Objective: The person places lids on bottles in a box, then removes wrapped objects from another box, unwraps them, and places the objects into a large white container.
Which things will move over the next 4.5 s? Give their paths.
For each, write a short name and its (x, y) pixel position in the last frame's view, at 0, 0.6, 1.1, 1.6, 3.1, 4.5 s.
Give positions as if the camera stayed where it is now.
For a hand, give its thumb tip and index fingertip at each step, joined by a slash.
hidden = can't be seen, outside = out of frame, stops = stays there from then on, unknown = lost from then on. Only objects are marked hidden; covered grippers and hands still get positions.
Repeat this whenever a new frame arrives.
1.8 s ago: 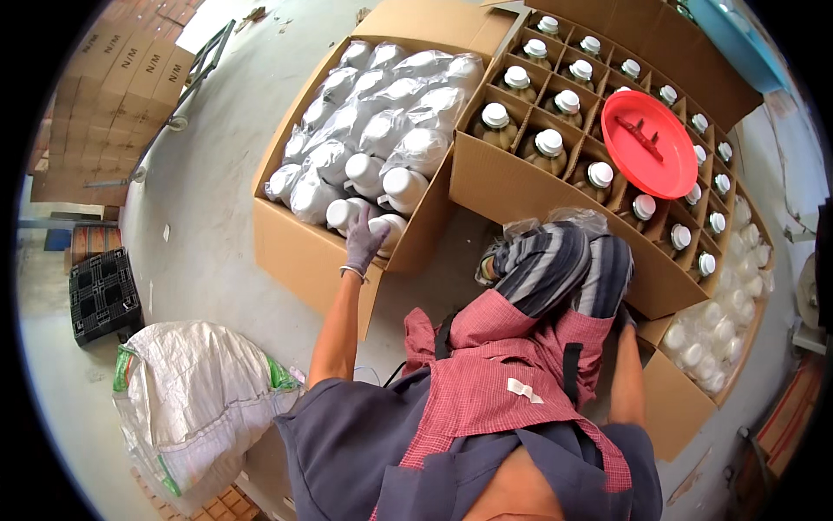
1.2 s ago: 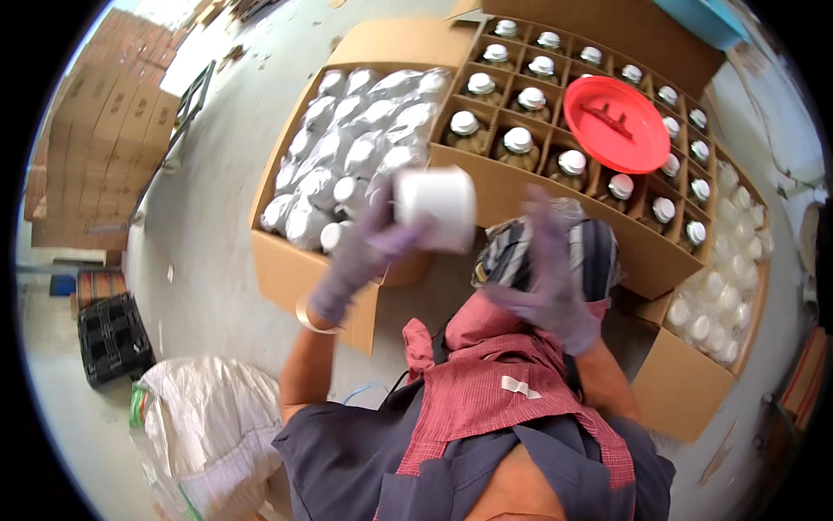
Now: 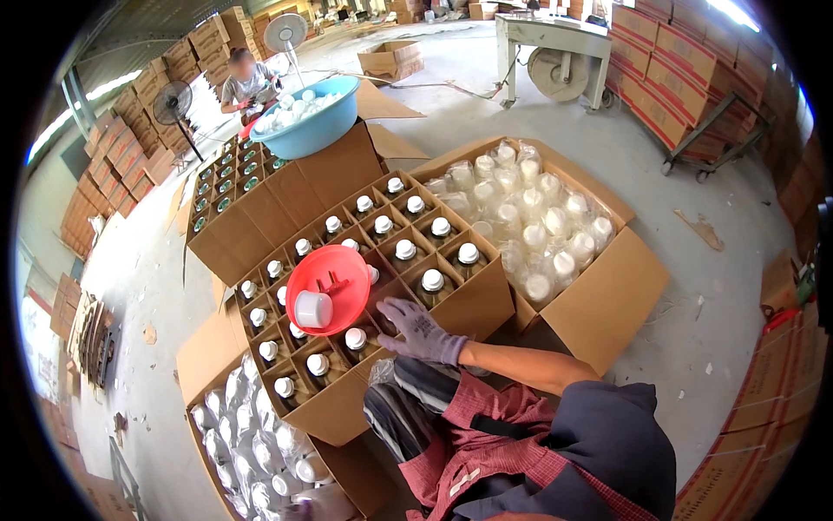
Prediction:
white thermos shell with handle: (325, 501) (381, 384) (384, 414) (353, 414) (444, 426) (395, 466)
white thermos base cap with black center: hidden (379, 318) (432, 359) (413, 362) (326, 271) (326, 271)
glass thermos liner: (425, 292) (425, 292) (425, 292) (425, 292) (425, 292) (422, 451)
left hand: (284, 490)/(278, 503) (392, 456)/(366, 422) (355, 473)/(316, 443) (306, 450)/(299, 425) (465, 470)/(459, 464) (412, 485)/(383, 460)
right hand: (377, 343)/(375, 306) (427, 334)/(397, 317) (432, 354)/(399, 336) (433, 387)/(386, 333) (405, 286)/(398, 264) (444, 481)/(374, 424)

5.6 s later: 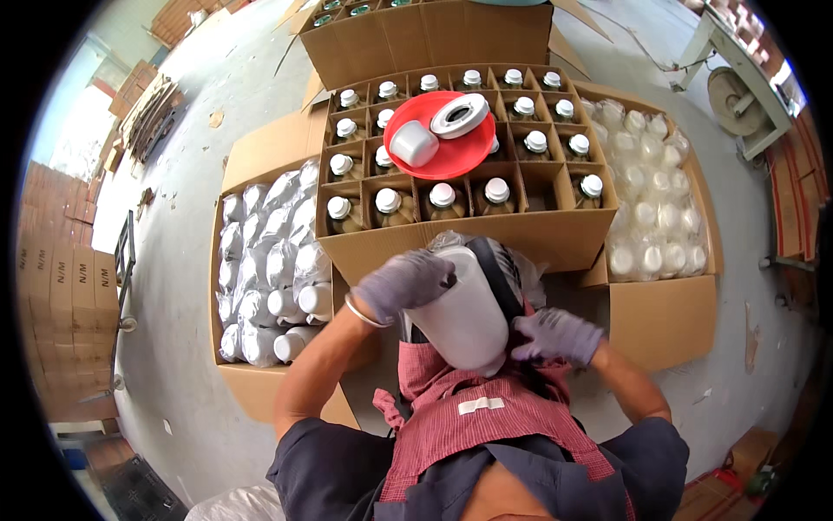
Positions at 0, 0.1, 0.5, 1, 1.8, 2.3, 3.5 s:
white thermos shell with handle: (458, 313) (466, 332) (475, 328) (475, 328) (475, 328) (475, 328) (494, 337)
white thermos base cap with black center: (459, 115) (459, 115) (454, 107) (428, 187) (426, 195) (449, 193) (507, 309)
left hand: (446, 290)/(444, 276) (474, 318)/(471, 298) (446, 233)/(446, 213) (373, 201)/(440, 181) (405, 231)/(421, 205) (435, 241)/(435, 209) (379, 277)/(406, 271)
right hand: (519, 358)/(523, 332) (513, 277)/(514, 257) (474, 126)/(481, 118) (459, 219)/(426, 195) (455, 222)/(455, 166) (455, 223)/(460, 172) (507, 298)/(494, 277)

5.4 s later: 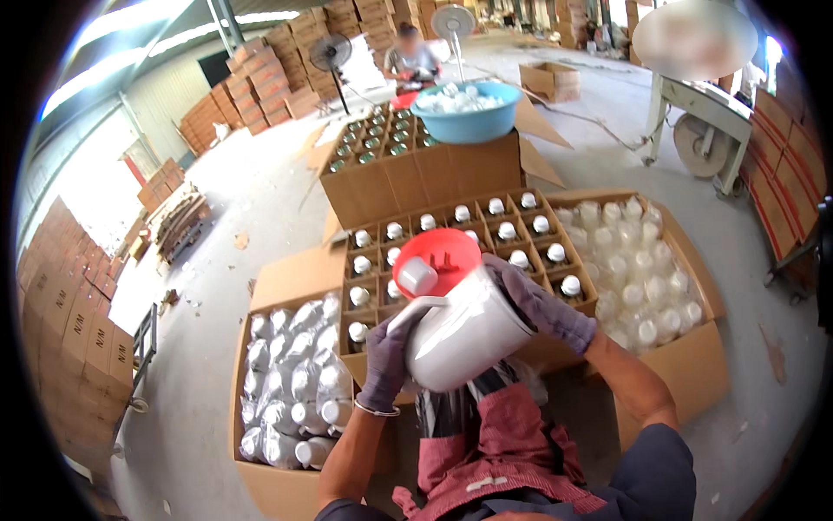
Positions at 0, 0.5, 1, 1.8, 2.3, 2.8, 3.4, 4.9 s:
white thermos shell with handle: (466, 331) (433, 295) (451, 325) (432, 363) (403, 328) (396, 330) (418, 374) (362, 381)
white thermos base cap with black center: (510, 294) (444, 231) (505, 305) (469, 341) (418, 290) (386, 289) (419, 352) hidden
red two-pronged wrench: (445, 266) (445, 266) (445, 266) (445, 266) (445, 266) (445, 266) (453, 268) (460, 276)
left hand: (424, 326)/(430, 315) (414, 302)/(433, 281) (401, 324)/(409, 312) (388, 337)/(403, 337) (365, 332)/(383, 334) (360, 342)/(361, 332) (365, 371)/(378, 367) (385, 410)/(387, 411)
right hand: (516, 251)/(473, 265) (492, 273)/(459, 197) (493, 320)/(475, 273) (466, 371)/(441, 301) (427, 312)/(408, 262) (411, 332)/(418, 280) (455, 270)/(448, 260) (451, 285)/(453, 266)

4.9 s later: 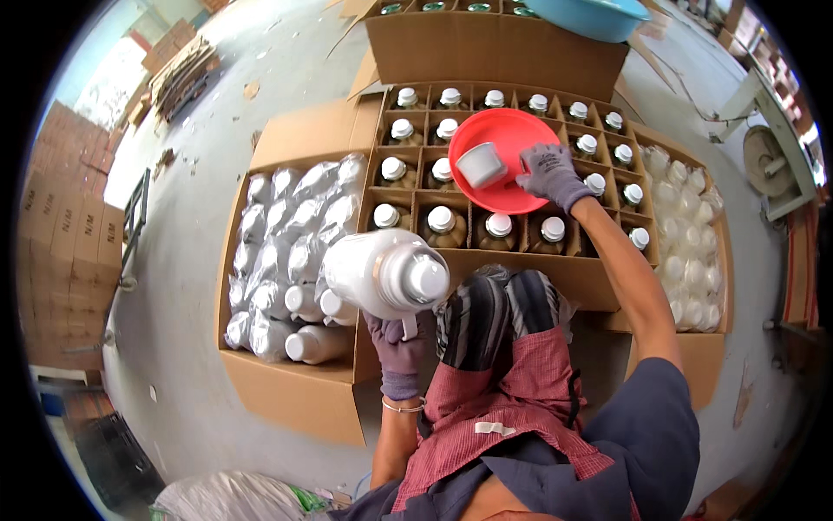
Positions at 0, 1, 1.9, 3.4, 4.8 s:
white thermos cup lid: (482, 164) (541, 249) (532, 330) stops
white thermos shell with handle: (380, 274) (520, 345) (517, 379) stops
clear plastic bag: (340, 264) (340, 264) (354, 261) (470, 177) (483, 238)
left hand: (403, 317)/(405, 319) (470, 313)/(474, 273) (350, 275)/(322, 264) (476, 187)/(488, 175) (468, 235)/(488, 216)
right hand: (515, 178)/(522, 156) (565, 229)/(525, 239) (516, 281)/(504, 269) (534, 233)/(566, 175) (547, 222)/(570, 197)

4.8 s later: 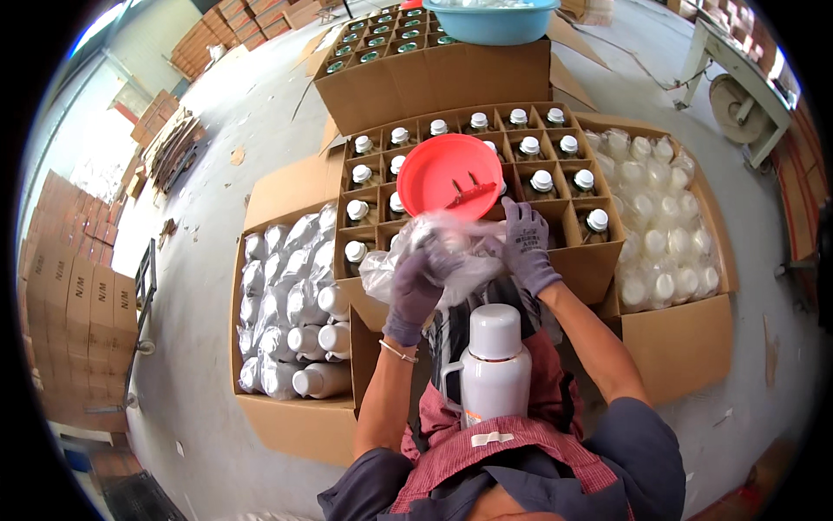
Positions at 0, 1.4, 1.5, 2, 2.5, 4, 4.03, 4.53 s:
white thermos shell with handle: (495, 383) (427, 372) (426, 340) (448, 307) (457, 333) (634, 291) stops
clear plastic bag: (436, 257) (426, 377) (422, 341) (445, 310) (457, 337) (634, 289) stops
clear plastic bag: (633, 289) (633, 289) (633, 289) (646, 281) (661, 294) (604, 307) (590, 304) (533, 270)
cream thermos shell: (633, 293) (633, 293) (633, 293) (633, 293) (633, 293) (492, 252) (470, 258) (417, 366)
left hand: (409, 254)/(426, 235) (386, 402)/(389, 398) (396, 390)/(398, 388) (446, 365)/(429, 355) (446, 380)/(436, 375) (423, 214)/(465, 198) (399, 221)/(441, 203) (332, 307)/(375, 330)
right hand: (494, 229)/(510, 200) (585, 368)/(587, 352) (622, 312)/(633, 294) (680, 262)/(683, 257) (631, 282)/(624, 273) (525, 324)/(521, 297) (509, 325)/(503, 298) (434, 276)/(424, 282)

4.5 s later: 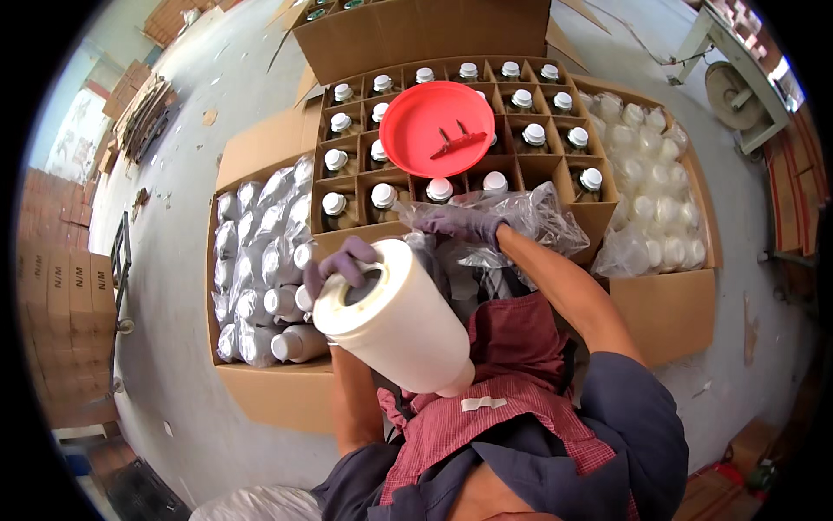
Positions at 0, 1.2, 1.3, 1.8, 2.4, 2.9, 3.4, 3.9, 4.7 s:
clear plastic bag: (521, 224) hidden hidden (525, 268) stops
cream thermos shell: (401, 326) (475, 312) (472, 323) (472, 335) (449, 326) (459, 318) (462, 324) (462, 324) (475, 325)
cream thermos base cap with black center: (363, 287) (454, 273) (464, 276) (467, 288) (438, 275) (455, 272) (415, 197) (457, 211) (453, 128)
left hand: (307, 264)/(355, 287) (392, 250)/(398, 239) (434, 244)/(451, 230) (446, 264)/(465, 258) (403, 275)/(418, 261) (423, 294)/(422, 245) (378, 234)/(405, 203) (467, 268)/(481, 235) (498, 279)/(499, 257)
right hand: (416, 229)/(405, 236) (522, 243)/(520, 236) (494, 267)/(484, 248) (461, 318)/(457, 299) (477, 298)/(467, 279) (493, 285)/(486, 244) (426, 238)/(426, 184) (462, 238)/(449, 189) (572, 186)/(578, 168)

